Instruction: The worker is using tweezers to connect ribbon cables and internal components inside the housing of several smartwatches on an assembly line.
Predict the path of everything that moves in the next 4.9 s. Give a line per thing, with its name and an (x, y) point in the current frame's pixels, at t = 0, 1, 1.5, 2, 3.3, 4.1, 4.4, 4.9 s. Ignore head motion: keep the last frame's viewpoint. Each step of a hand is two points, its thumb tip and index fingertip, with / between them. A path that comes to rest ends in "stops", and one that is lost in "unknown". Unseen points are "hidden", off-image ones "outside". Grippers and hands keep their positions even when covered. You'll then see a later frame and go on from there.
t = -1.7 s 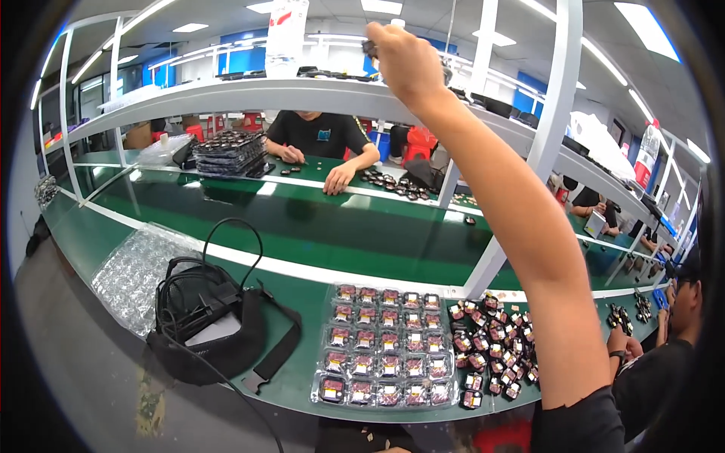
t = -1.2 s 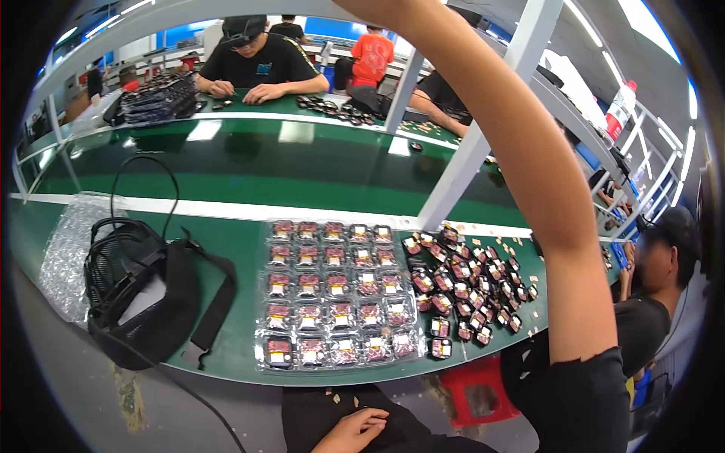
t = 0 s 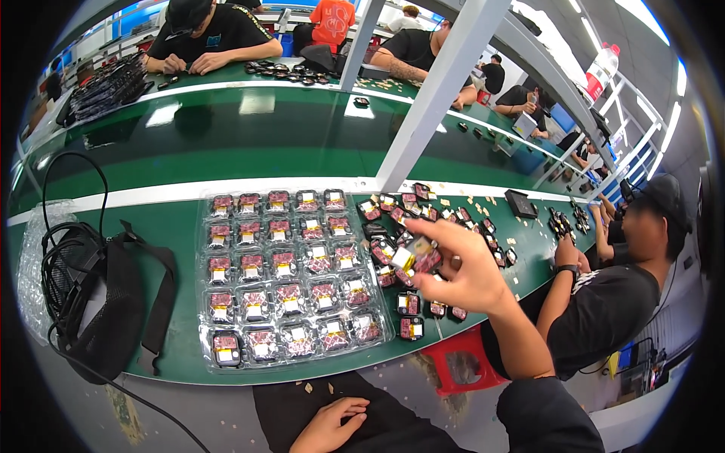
open black smartwatch housing with red board and battery: (416, 257) (392, 292) (401, 301) (327, 419) (308, 424) (309, 426) stops
metal tweezers: (453, 262) (431, 289) (438, 295) hidden (330, 410) (332, 411) stops
left hand: (364, 416)/(366, 404) (363, 416)/(365, 404) (363, 417)/(366, 405) (342, 425)/(322, 390) (318, 425)/(311, 403) (318, 429)/(312, 405) (320, 429)/(315, 405) (323, 434)/(320, 410)
right hand: (422, 279)/(412, 224) (396, 301)/(380, 284) (403, 313)/(384, 295) (342, 420)/(327, 407) (365, 435)/(344, 408) (373, 431)/(348, 411) (372, 444)/(346, 419) (378, 432)/(352, 414)

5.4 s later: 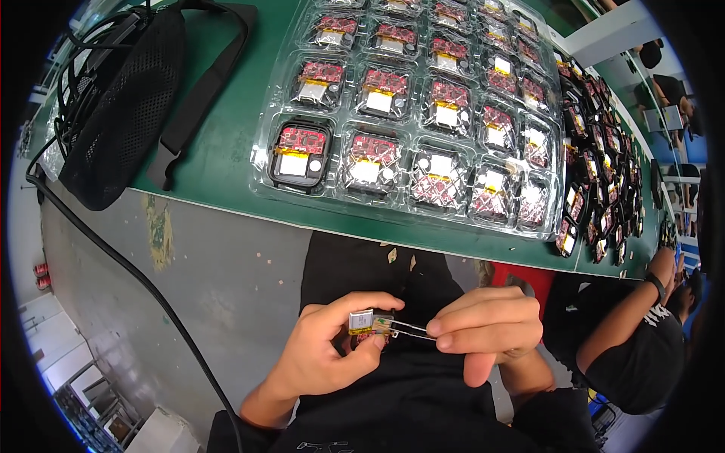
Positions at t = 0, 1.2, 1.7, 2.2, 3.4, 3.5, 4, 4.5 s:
open black smartwatch housing with red board and battery: (372, 326) (368, 332) (369, 333) (372, 340) (383, 330) (381, 337) (379, 322) (383, 310)
left hand: (378, 339)/(392, 307) (378, 341)/(394, 304) (387, 345)/(391, 311) (378, 353)/(393, 320) (384, 342)/(401, 318) (386, 344)/(404, 317) (379, 334)/(392, 295) (388, 323)/(391, 279)
right hand: (470, 390)/(443, 340) (486, 388)/(448, 339) (496, 384)/(452, 339) (466, 372)/(444, 331) (403, 327)/(390, 301) (398, 330)/(385, 310) (404, 318)/(400, 308) (403, 305)/(400, 293)

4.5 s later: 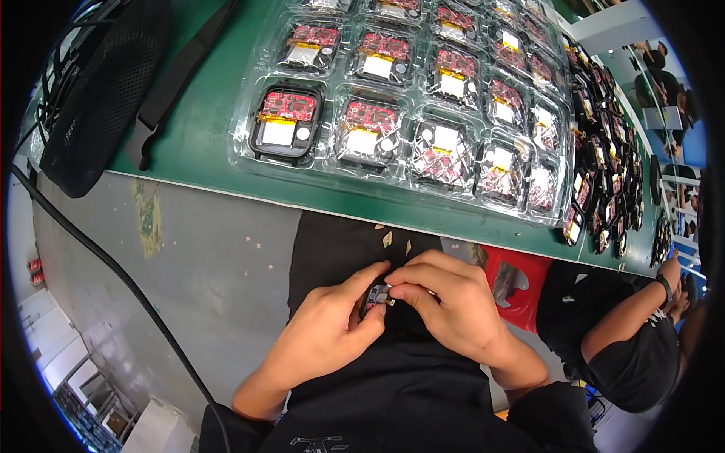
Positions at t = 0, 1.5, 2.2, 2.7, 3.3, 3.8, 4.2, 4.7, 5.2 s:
open black smartwatch housing with red board and battery: (377, 298) (393, 295) (418, 309) (604, 205) hidden hidden hidden hidden hidden
open black smartwatch housing with red board and battery: hidden hidden (607, 82) (607, 82) (616, 82) (668, 161) (423, 330) (401, 306) (399, 301)
left hand: (383, 312)/(387, 265) (384, 312)/(394, 252) (409, 329)/(429, 258) (417, 341)/(444, 276) (419, 326)/(439, 277) (419, 340)/(436, 293) (431, 382)/(432, 277) (390, 311)/(400, 266) (390, 310)/(392, 260)
right hand: (399, 292)/(396, 280) (398, 297)/(398, 282) (423, 314)/(429, 298) (608, 212)/(625, 206) (611, 88)/(610, 75) (644, 166)/(644, 139) (431, 333)/(439, 304) (419, 307)/(405, 276) (417, 301)/(398, 274)

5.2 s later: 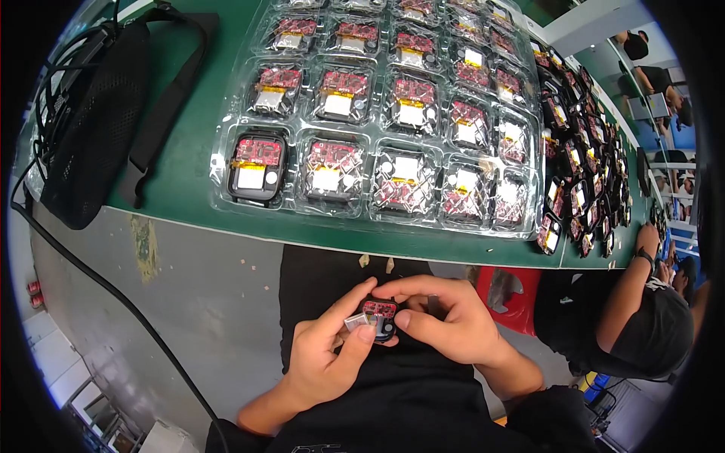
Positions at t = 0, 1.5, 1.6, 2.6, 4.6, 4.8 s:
open black smartwatch housing with red board and battery: (377, 318) (646, 188) (644, 187) (651, 195) hidden hidden
left hand: (370, 327)/(370, 280) (400, 296)/(412, 270) (399, 294)/(411, 270) (408, 290)/(416, 267) (375, 322)/(386, 276) (377, 318)/(386, 277)
right hand: (396, 317)/(377, 292) (644, 185)/(644, 184) (644, 184)/(643, 183) (606, 118)/(603, 111) (401, 309)/(398, 279) (400, 310)/(397, 278)

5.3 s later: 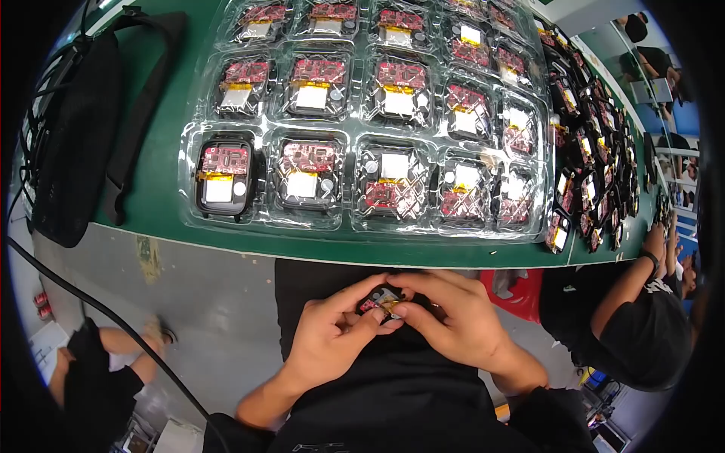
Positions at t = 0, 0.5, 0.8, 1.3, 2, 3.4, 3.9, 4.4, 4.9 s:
open black smartwatch housing with red board and battery: (381, 304) (375, 293) (371, 294) (381, 292) (375, 302) (373, 303) (383, 325) (373, 295) (380, 297)
metal tweezers: hidden hidden hidden hidden (407, 306) (414, 309) (420, 319) hidden hidden
left hand: (379, 312)/(384, 272) (371, 302)/(373, 261) (368, 301)/(370, 260) (374, 299)/(379, 261) (372, 313)/(377, 264) (368, 312)/(377, 268) (373, 326)/(394, 291) (372, 303)/(380, 267) (376, 302)/(383, 259)
right hand: (400, 310)/(395, 275) (394, 309)/(394, 292) (388, 319)/(388, 303) (430, 377)/(414, 348) (418, 347)/(424, 320) (427, 335)/(430, 318) (429, 320)/(423, 307) (426, 304)/(418, 282) (398, 302)/(399, 288)

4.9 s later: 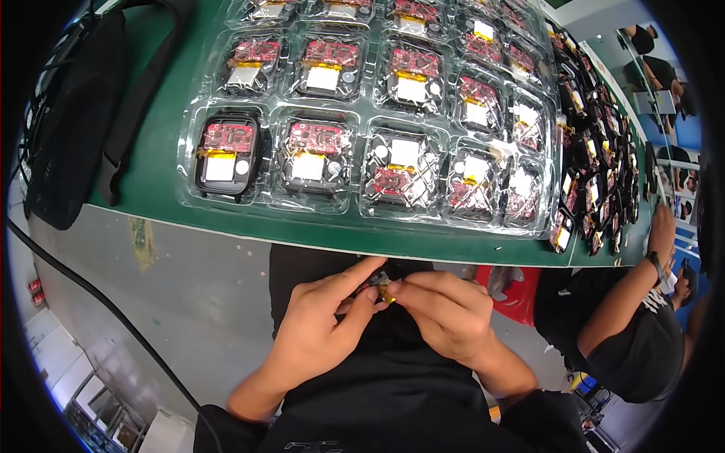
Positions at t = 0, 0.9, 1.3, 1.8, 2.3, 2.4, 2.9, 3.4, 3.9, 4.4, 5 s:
open black smartwatch housing with red board and battery: (377, 288) (397, 254) (394, 254) (359, 266) (359, 275) (352, 276) (337, 269) (370, 259) stops
left hand: (373, 293)/(382, 249) (381, 276)/(380, 231) (375, 274)/(371, 232) (360, 269)/(368, 237) (346, 280)/(350, 243) (339, 280)/(343, 244) (334, 273)/(336, 235) (360, 268)/(360, 226) (357, 272)/(355, 229) (362, 271)/(356, 229) (361, 266)/(355, 222)
right hand: (396, 294)/(398, 279) (401, 259)/(406, 246) (394, 261)/(395, 245) (453, 238)/(444, 214) (375, 272)/(362, 263) (371, 273)/(362, 263) (363, 278)/(362, 261) (390, 266)/(389, 252) (378, 272)/(387, 263) (377, 263)/(385, 256) (374, 261)/(386, 255)

